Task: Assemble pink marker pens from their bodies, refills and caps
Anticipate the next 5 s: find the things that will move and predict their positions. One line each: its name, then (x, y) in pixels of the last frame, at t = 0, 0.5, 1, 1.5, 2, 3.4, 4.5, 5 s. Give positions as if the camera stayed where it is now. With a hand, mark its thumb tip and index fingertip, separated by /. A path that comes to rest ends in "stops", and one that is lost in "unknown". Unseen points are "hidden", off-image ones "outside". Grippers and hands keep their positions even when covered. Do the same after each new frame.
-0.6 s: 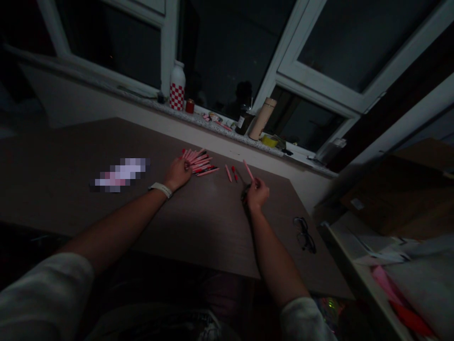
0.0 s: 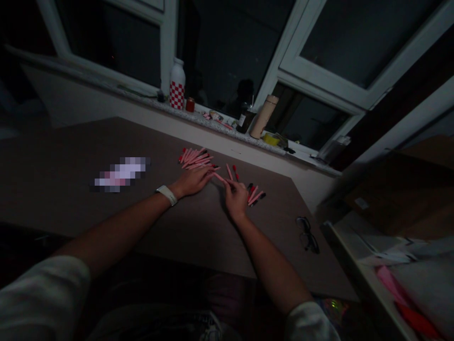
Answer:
pink marker pen body: (222, 180) (220, 183) (217, 184) (215, 188) (215, 187) (214, 189) (214, 185) (213, 185)
left hand: (212, 176)/(217, 170) (217, 184)/(222, 177) (214, 180)/(218, 174) (212, 177)/(216, 171) (213, 176)/(215, 172) (213, 176)/(214, 171) (211, 173)/(214, 172) (210, 174)/(213, 171)
right hand: (226, 183)/(224, 180) (219, 183)/(217, 181) (222, 179)/(218, 194) (215, 182)/(213, 196) (215, 187)/(210, 195) (211, 190)/(210, 194) (215, 185)/(216, 190) (213, 188)/(216, 191)

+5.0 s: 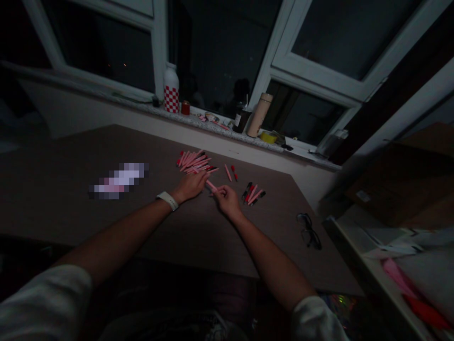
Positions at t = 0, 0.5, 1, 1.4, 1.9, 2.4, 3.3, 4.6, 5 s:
left hand: (208, 176)/(211, 173) (209, 177)/(212, 175) (210, 177)/(213, 176) (211, 178)/(212, 178) (211, 178)/(212, 178) (212, 178)/(212, 179) (209, 177)/(211, 177) (199, 166)/(202, 164) (201, 172)/(203, 171)

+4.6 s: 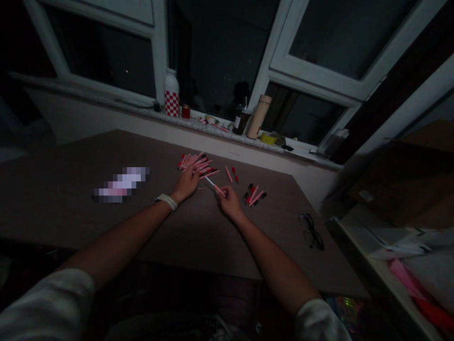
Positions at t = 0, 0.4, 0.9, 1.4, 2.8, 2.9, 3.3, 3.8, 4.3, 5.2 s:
thin white pen refill: (210, 182) (212, 182) (211, 184) (210, 186) (206, 186) (205, 186) (206, 188) (205, 192) stops
left hand: (200, 168)/(203, 166) (202, 174)/(204, 173) (204, 180)/(207, 180) (206, 178)/(209, 177) (197, 174)/(199, 176) (197, 175)/(198, 177) (197, 176)/(197, 179) (198, 176)/(198, 177) (201, 175)/(206, 172) (207, 178)/(206, 159)
right hand: (217, 191)/(219, 192) (218, 190)/(220, 192) (220, 192)/(221, 193) (219, 193)/(219, 193) (224, 195)/(222, 192) (225, 195)/(223, 192) (227, 194)/(224, 190) (228, 193)/(224, 190) (223, 189)/(224, 189) (222, 191)/(225, 196)

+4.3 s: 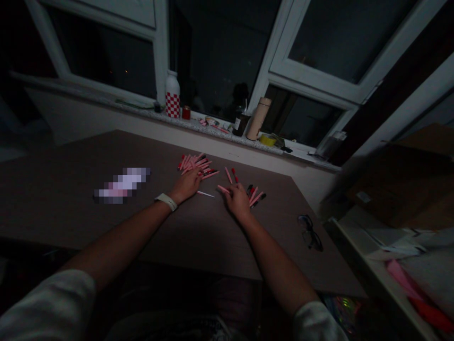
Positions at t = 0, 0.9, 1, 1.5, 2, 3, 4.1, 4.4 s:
thin white pen refill: (206, 194) (206, 194) (206, 194) (206, 194) (206, 194) (209, 195) (216, 190) (218, 189)
short pink pen piece: hidden (203, 174) (204, 176) (209, 183) (209, 187) stops
left hand: (202, 176)/(207, 173) (208, 179)/(207, 160) (208, 179)/(208, 162) (210, 183)/(214, 180) (208, 187)/(210, 186) (209, 192)/(207, 192) (214, 187)/(213, 186) (213, 188)/(214, 187)

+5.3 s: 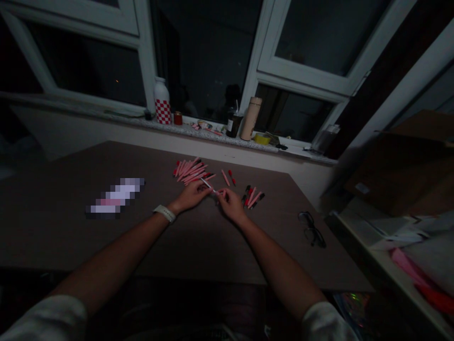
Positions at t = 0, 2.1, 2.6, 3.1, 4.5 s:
pink marker pen body: (220, 193) (231, 189) stops
thin white pen refill: (207, 185) (215, 184) (215, 186) (214, 188) (216, 183)
right hand: (218, 193)/(219, 198) (226, 189)/(226, 193) (226, 190)/(226, 192) (225, 192)/(224, 192) (228, 190)/(225, 190)

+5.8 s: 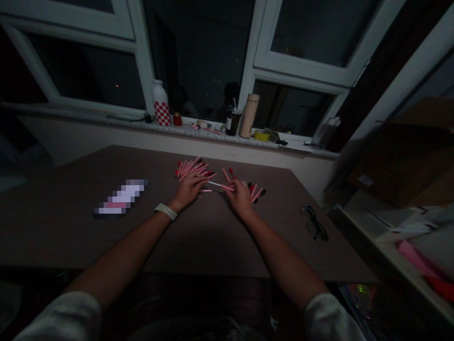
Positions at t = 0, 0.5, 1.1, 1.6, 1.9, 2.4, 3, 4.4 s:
pink marker pen body: (228, 189) (226, 190) (233, 185) (236, 183) (229, 187) (221, 191) stops
thin white pen refill: (215, 185) (215, 186) (216, 184) (216, 178) (204, 168) (206, 171) (208, 173) (212, 182)
left hand: (207, 181)/(210, 180) (212, 186)/(212, 185) (208, 183)/(209, 184) (206, 183)/(208, 183) (207, 179)/(207, 181) (214, 182)/(212, 181) stops
right hand: (224, 189)/(226, 184) (220, 190)/(221, 188) (227, 183)/(230, 183) (231, 181)/(233, 183) (222, 185)/(226, 185) (216, 189)/(219, 192) (216, 188)/(220, 190) (214, 189)/(215, 191)

